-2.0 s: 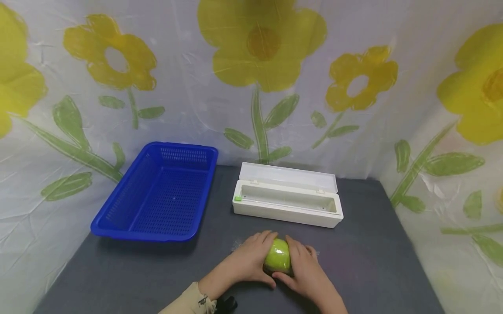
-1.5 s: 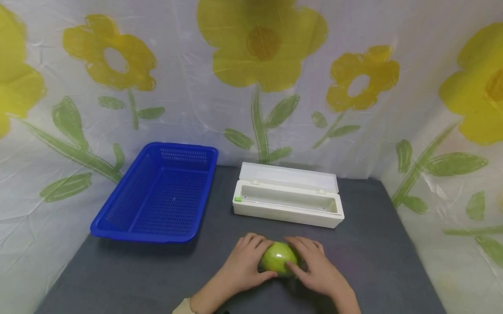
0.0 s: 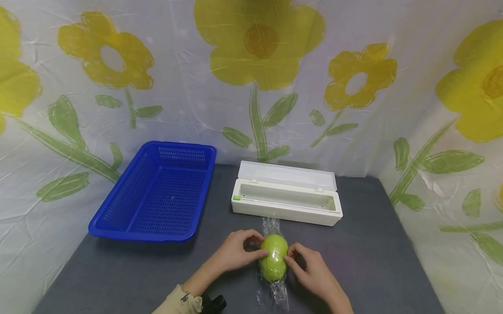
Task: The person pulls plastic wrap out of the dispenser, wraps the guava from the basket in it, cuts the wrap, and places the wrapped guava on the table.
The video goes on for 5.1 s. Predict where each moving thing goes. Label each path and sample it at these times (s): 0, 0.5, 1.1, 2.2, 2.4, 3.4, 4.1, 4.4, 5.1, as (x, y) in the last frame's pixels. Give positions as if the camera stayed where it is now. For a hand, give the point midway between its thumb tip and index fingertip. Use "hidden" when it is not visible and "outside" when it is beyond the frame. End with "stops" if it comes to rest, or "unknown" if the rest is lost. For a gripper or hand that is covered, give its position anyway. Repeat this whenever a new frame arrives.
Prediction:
green guava in plastic wrap: (273, 257) (270, 258) (269, 259) (270, 262) (268, 261) (270, 260) (267, 259) (267, 261) (264, 264)
left hand: (263, 245) (262, 240) (266, 249) (268, 249) (264, 247) (271, 242) (268, 237) (267, 239) (265, 235)
right hand: (280, 258) (277, 251) (270, 248) (270, 249) (270, 248) (270, 243) (268, 244) (267, 243) (263, 242)

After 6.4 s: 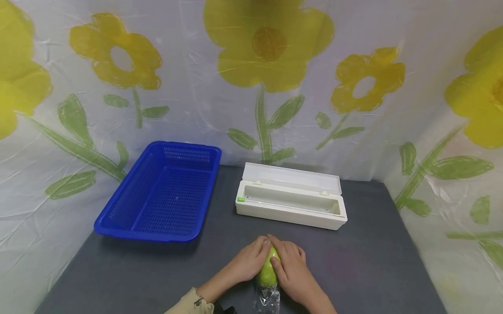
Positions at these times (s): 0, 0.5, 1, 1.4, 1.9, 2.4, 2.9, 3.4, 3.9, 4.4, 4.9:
left hand: (266, 240) (270, 239) (268, 242) (268, 242) (268, 245) (267, 246) (268, 245) (268, 246) (267, 251) (266, 248) (262, 242)
right hand: (265, 246) (268, 246) (270, 246) (264, 246) (266, 248) (267, 249) (268, 249) (271, 244) (268, 258) (274, 261) (279, 257)

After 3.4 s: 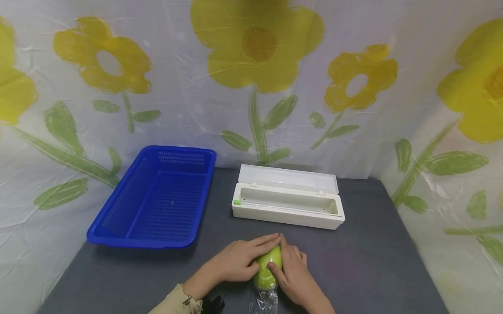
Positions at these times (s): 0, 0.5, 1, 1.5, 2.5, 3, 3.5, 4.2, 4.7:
left hand: (265, 249) (264, 254) (263, 251) (260, 244) (258, 255) (263, 243) (265, 233) (268, 232) (269, 241)
right hand: (269, 246) (266, 261) (272, 263) (277, 260) (282, 251) (278, 246) (278, 237) (271, 238) (268, 240)

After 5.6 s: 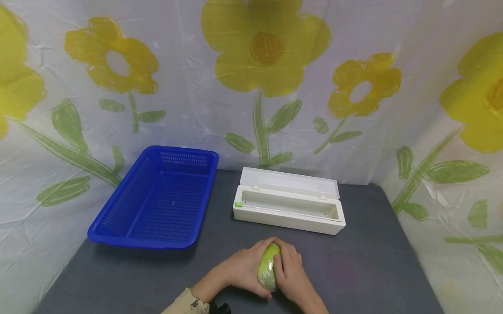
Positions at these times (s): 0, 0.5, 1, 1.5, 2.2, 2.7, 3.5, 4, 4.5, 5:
right hand: (270, 245) (270, 246) (274, 245) (268, 250) (262, 250) (264, 250) (266, 252) (264, 253) (261, 258) (262, 260)

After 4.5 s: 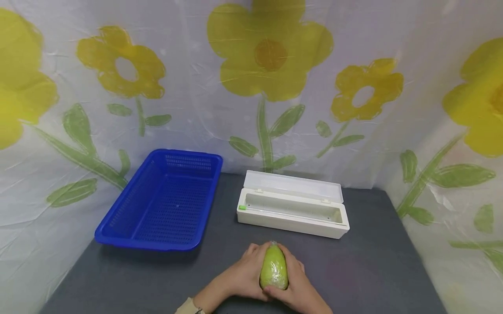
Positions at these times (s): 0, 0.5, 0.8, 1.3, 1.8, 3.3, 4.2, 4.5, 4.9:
left hand: (270, 268) (266, 268) (269, 267) (268, 267) (268, 266) (268, 263) (273, 248) (277, 254) (278, 258)
right hand: (265, 261) (265, 263) (262, 262) (259, 261) (264, 254) (274, 249) (278, 243) (274, 244) (274, 246)

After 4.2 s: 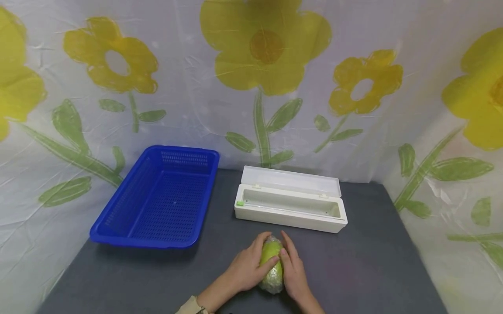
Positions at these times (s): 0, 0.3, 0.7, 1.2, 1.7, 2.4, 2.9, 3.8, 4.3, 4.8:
left hand: (271, 244) (276, 250) (277, 254) (273, 250) (274, 252) (272, 251) (271, 252) (268, 265) (268, 266) (273, 265)
right hand: (276, 239) (272, 240) (272, 242) (271, 244) (273, 243) (273, 242) (272, 244) (266, 263) (271, 267) (270, 266)

